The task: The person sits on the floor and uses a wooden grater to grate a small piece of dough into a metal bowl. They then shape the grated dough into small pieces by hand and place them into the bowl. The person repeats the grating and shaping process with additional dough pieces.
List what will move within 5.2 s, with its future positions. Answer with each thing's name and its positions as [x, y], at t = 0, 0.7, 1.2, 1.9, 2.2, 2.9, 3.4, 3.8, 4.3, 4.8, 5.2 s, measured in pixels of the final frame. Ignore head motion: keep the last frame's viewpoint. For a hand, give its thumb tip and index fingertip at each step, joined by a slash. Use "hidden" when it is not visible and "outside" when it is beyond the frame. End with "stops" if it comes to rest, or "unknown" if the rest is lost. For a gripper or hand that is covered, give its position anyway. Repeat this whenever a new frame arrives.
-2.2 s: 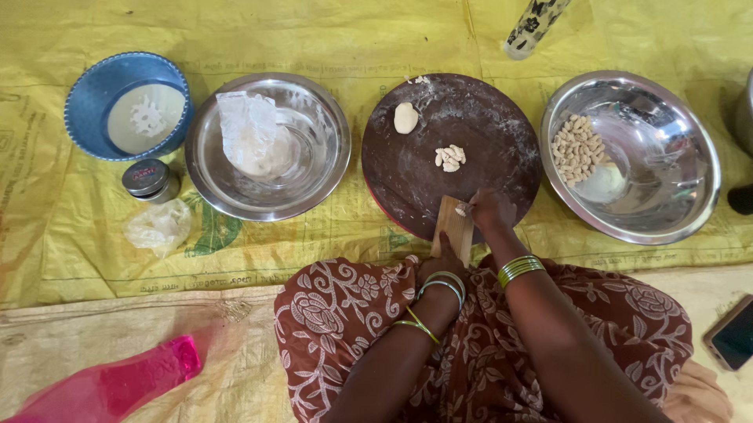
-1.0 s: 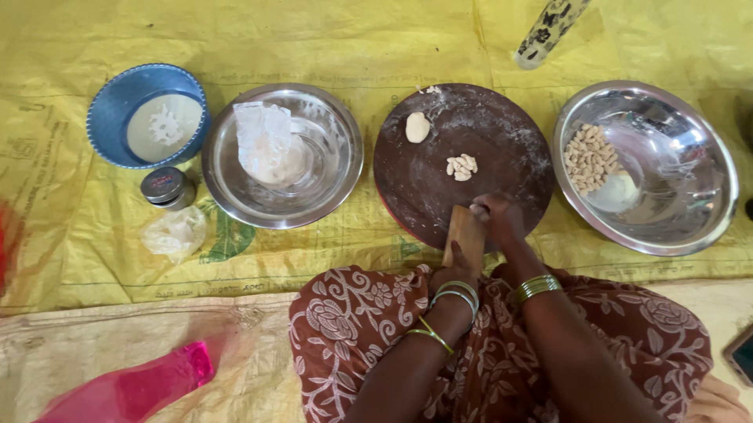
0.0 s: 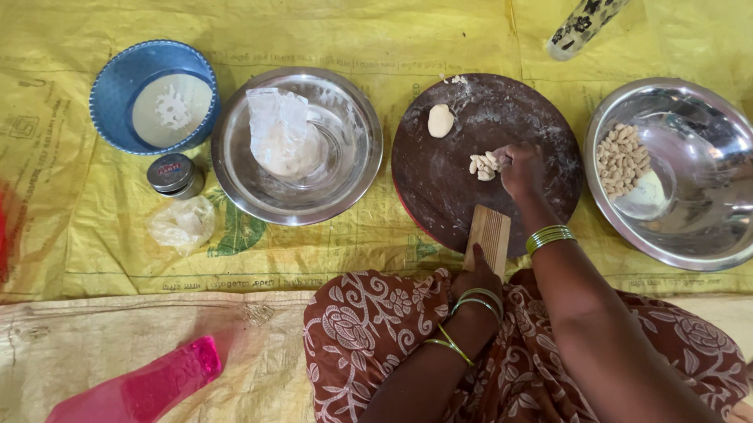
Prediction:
ridged wooden board: [488, 240] [489, 244] [489, 244] [490, 249] [500, 231] [424, 204] [434, 189] [431, 181] stops
left hand: [489, 309]/[479, 258] [490, 304]/[475, 258] [492, 296]/[472, 249] [484, 289]/[465, 239] [508, 267]/[455, 223] [441, 231]/[389, 198] [450, 248]/[409, 214] [450, 256]/[415, 223] [476, 295]/[457, 270] [498, 306]/[486, 293] [471, 293]/[466, 287]
right hand: [505, 159]/[496, 154] [505, 187]/[495, 161] [526, 190]/[516, 171] [532, 231]/[527, 218] [529, 232]/[523, 221] [530, 240]/[523, 227] [524, 238]/[517, 224] [526, 242]/[521, 232] [522, 274]/[522, 265] [529, 296]/[533, 286] [524, 285]/[527, 279]

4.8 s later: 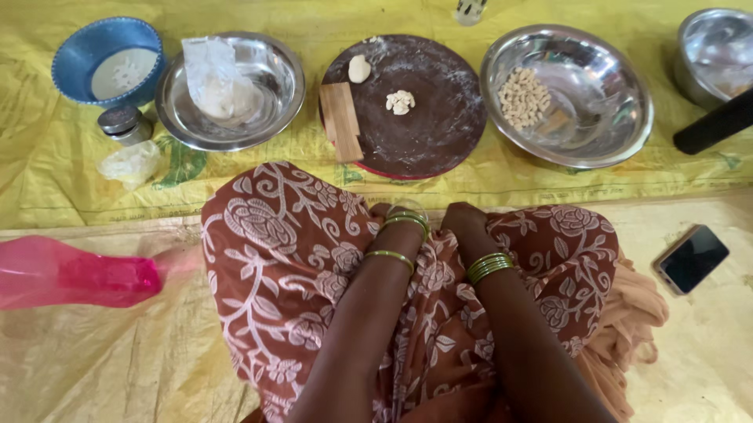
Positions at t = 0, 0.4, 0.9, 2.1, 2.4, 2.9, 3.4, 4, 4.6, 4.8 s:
large steel bowl of shaped dough: [566, 96] [566, 96] [566, 96] [566, 96] [566, 96] [567, 102] [498, 118] [427, 144] [431, 140] [431, 133]
handful of ridged dough pieces: [400, 102] [400, 102] [400, 102] [466, 139] [584, 153] [602, 192] [622, 251] [511, 190] [458, 177] [445, 164]
left hand: [415, 233]/[408, 228] [399, 234]/[397, 232] [411, 221]/[404, 219] [410, 208]/[393, 199] [433, 167]/[423, 156] [534, 135]/[523, 143] [426, 135]/[424, 134] [351, 172]/[336, 168] [387, 156]/[348, 130] [386, 128]/[361, 106]
right hand: [446, 228]/[451, 222] [441, 218]/[446, 215] [406, 149]/[420, 121] [471, 125]/[468, 126] [609, 141]/[598, 138] [635, 189]/[624, 182] [658, 252]/[645, 243] [524, 166]/[509, 169] [473, 152]/[454, 156] [459, 143]/[435, 145]

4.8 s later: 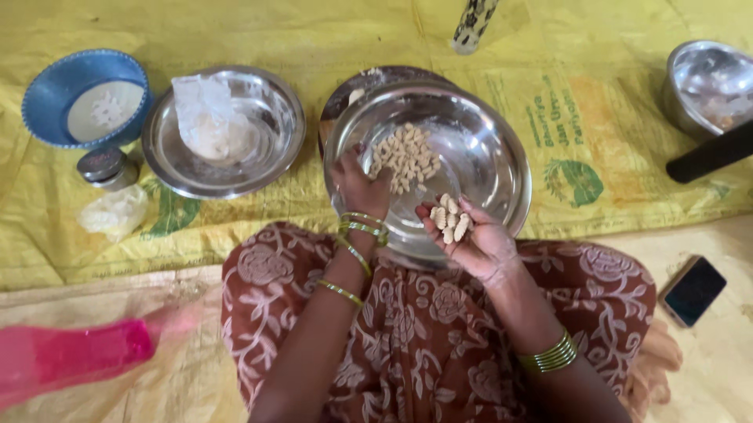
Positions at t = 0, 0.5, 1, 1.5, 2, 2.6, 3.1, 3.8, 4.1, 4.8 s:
handful of ridged dough pieces: [449, 219] [435, 155] [435, 143] [426, 148] [419, 155] [438, 145] [438, 139] [458, 138] [438, 136] [409, 137]
left hand: [384, 173]/[358, 151] [393, 152]/[412, 147] [407, 145]/[411, 145] [413, 152]/[413, 143] [389, 138]/[402, 142] [385, 145]/[399, 145] [372, 128]/[403, 128] [340, 113]/[364, 121] [365, 118]/[407, 132] [366, 112]/[398, 151]
right hand: [462, 195]/[437, 196] [461, 129]/[429, 130] [454, 131]/[431, 127] [422, 150]/[420, 131] [425, 157]/[417, 142] [436, 139]/[431, 121] [453, 120]/[434, 118] [481, 121]/[463, 122] [483, 123]/[456, 134] [491, 132]/[463, 144]

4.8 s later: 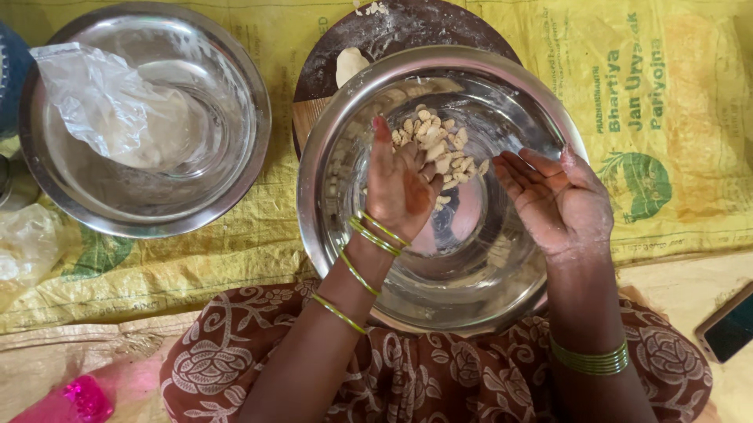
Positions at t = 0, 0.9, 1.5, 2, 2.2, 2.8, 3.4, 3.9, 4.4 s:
small flattened dough piece: hidden hidden hidden hidden [432, 192] [441, 167] [442, 145] [439, 147] [441, 153]
left hand: [378, 122]/[420, 149] [243, 93]/[301, 76] [222, 91]/[260, 78] [226, 94]/[264, 85] [237, 95]/[277, 88] [399, 133]/[405, 130] [430, 140]/[430, 130] [441, 152]/[435, 139] [434, 146]/[437, 126]
right hand: [574, 149]/[523, 158] [478, 130]/[480, 120] [443, 119]/[447, 109] [444, 186]/[448, 179] [431, 192]/[444, 175] [445, 171]/[455, 161] [447, 166]/[460, 145] [441, 166]/[447, 148] [463, 158]/[453, 149]

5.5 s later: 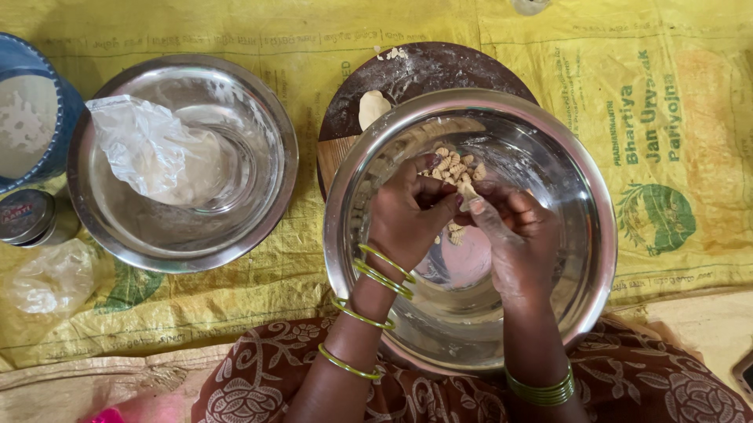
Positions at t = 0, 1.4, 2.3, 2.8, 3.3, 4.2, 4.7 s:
small flattened dough piece: [467, 194] [464, 196] [472, 193] [465, 194] [471, 194] [479, 205] [460, 189]
left hand: [455, 199]/[438, 159] [449, 178]/[449, 195] [464, 193]/[449, 183] [456, 178]/[457, 189] [469, 200]/[461, 183] [466, 203]/[469, 196] [469, 199]/[461, 188]
right hand: [480, 202]/[478, 192] [486, 200]/[480, 189] [495, 198]/[493, 186] [495, 198]/[491, 186] [499, 197]/[494, 187] [508, 188]/[489, 194] [513, 191]/[489, 187]

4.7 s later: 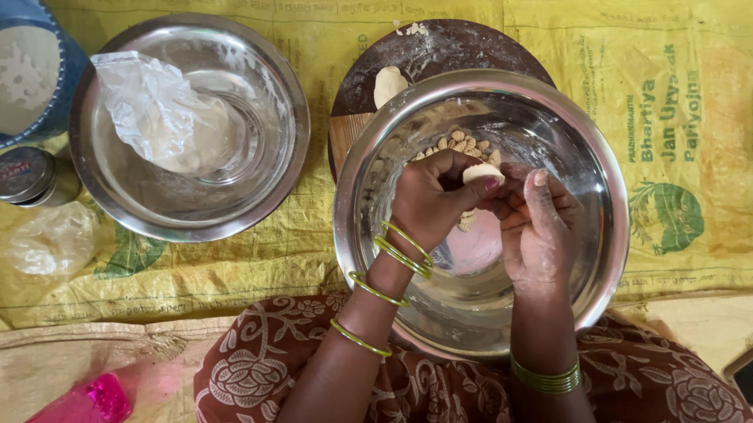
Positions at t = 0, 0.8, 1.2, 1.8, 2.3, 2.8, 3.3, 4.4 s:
left hand: [492, 184]/[483, 173] [482, 165]/[486, 161] [488, 173]/[487, 160] [474, 162]/[481, 162] [487, 177]/[489, 165] [482, 172]/[482, 165] [481, 175]/[483, 172] [489, 183]/[491, 166]
right hand: [540, 178]/[515, 173] [503, 187]/[503, 177] [516, 181]/[514, 173] [501, 186]/[498, 172] [496, 185]/[504, 172] [506, 182]/[509, 167] [498, 189]/[506, 177] [505, 184]/[506, 172]

